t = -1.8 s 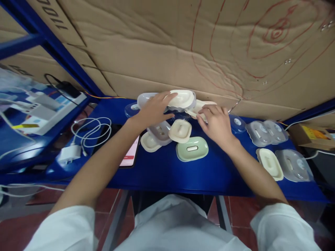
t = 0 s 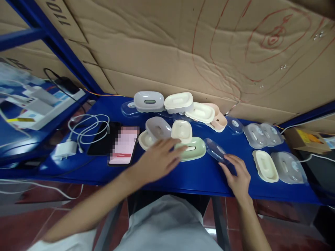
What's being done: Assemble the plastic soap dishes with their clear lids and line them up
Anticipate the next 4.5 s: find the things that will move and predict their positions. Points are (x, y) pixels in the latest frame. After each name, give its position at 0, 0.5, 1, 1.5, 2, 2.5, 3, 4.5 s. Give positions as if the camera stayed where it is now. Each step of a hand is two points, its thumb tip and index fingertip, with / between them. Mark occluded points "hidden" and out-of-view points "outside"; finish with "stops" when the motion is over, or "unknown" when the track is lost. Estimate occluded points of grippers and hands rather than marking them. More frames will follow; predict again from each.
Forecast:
green soap dish: (191, 149) (183, 168) (181, 164) (182, 164) (264, 137) (270, 131) stops
clear lid with sticker: (216, 151) (186, 164) (182, 162) (183, 163) (265, 135) (271, 130) stops
gray-purple soap dish: (159, 129) (159, 129) (159, 129) (159, 129) (159, 129) (159, 129) (159, 129) (179, 146)
left hand: (179, 152)/(187, 144) (173, 177)/(179, 163) (173, 175)/(179, 162) (172, 174)/(178, 162) (171, 174)/(177, 162) (132, 161)/(115, 146) (131, 159)/(116, 148) (186, 160)/(193, 156)
right hand: (221, 163)/(223, 155) (194, 185)/(191, 173) (187, 183)/(183, 170) (187, 181)/(187, 165) (253, 148)/(272, 138) (265, 135)/(283, 126) (209, 152)/(205, 143) (195, 152)/(195, 149)

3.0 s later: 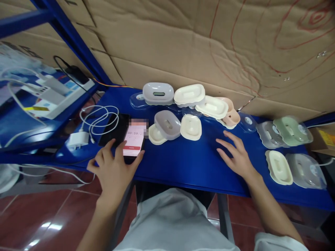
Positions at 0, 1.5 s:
gray-purple soap dish: (168, 124) (188, 142)
left hand: (140, 152)/(127, 141) (196, 156)/(203, 153)
right hand: (220, 150)/(216, 140) (206, 149)/(205, 146)

